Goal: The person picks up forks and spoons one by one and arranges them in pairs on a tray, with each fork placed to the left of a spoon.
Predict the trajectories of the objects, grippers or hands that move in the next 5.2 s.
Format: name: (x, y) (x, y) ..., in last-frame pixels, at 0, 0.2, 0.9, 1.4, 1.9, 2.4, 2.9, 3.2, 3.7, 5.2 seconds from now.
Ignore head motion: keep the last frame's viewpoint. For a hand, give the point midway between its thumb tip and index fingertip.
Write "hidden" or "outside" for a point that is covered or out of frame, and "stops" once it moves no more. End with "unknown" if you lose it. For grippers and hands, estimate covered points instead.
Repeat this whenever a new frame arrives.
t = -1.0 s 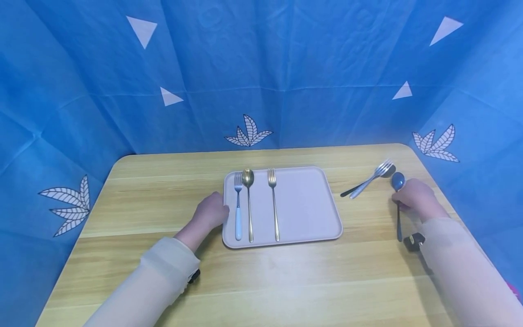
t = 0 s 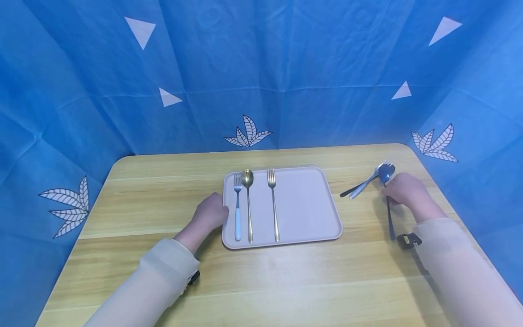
blue metal spoon: (388, 202) (384, 201) (374, 200) (367, 199) (357, 200) (347, 199) (337, 197) (332, 198) (321, 199) (301, 204)
right hand: (385, 195) (383, 193) (369, 192) (361, 192) (351, 193) (342, 191) (334, 189) (328, 190) (317, 190) (294, 195)

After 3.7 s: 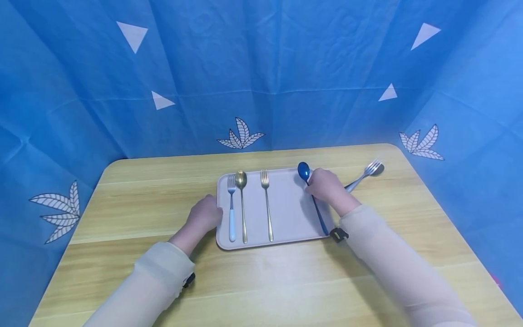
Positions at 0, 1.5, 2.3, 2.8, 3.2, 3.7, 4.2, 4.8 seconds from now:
blue metal spoon: (314, 198) (294, 203) (287, 203) (285, 204) (284, 205) (283, 205) stops
right hand: (309, 190) (287, 195) (280, 193) (278, 193) stops

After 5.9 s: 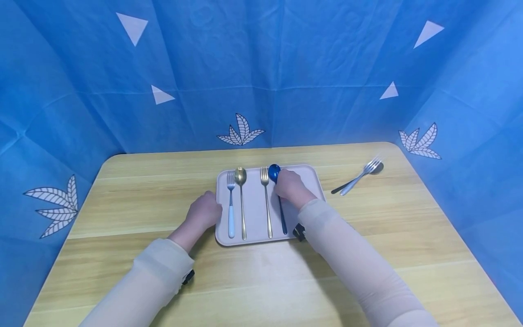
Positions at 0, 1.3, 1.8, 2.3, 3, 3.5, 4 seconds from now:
right hand: (276, 187) (277, 190) (286, 188) (300, 185) (324, 181) (338, 179) (348, 178)

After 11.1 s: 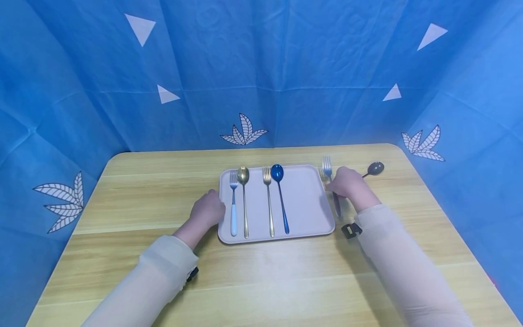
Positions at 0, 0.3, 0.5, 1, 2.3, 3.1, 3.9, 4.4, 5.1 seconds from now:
all-silver fork: (333, 188) (331, 188) (330, 188) (326, 190) (314, 198) (310, 199) stops
right hand: (329, 192) (327, 191) (327, 191) (322, 192) (310, 197) (305, 198) stops

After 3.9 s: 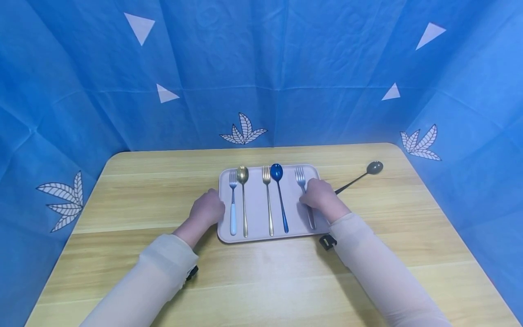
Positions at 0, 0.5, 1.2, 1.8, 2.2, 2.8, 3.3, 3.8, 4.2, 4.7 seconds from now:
right hand: (303, 200) (302, 200) (303, 200) (302, 200) (302, 198) (309, 193) (319, 187) (329, 186) (332, 184) (337, 184)

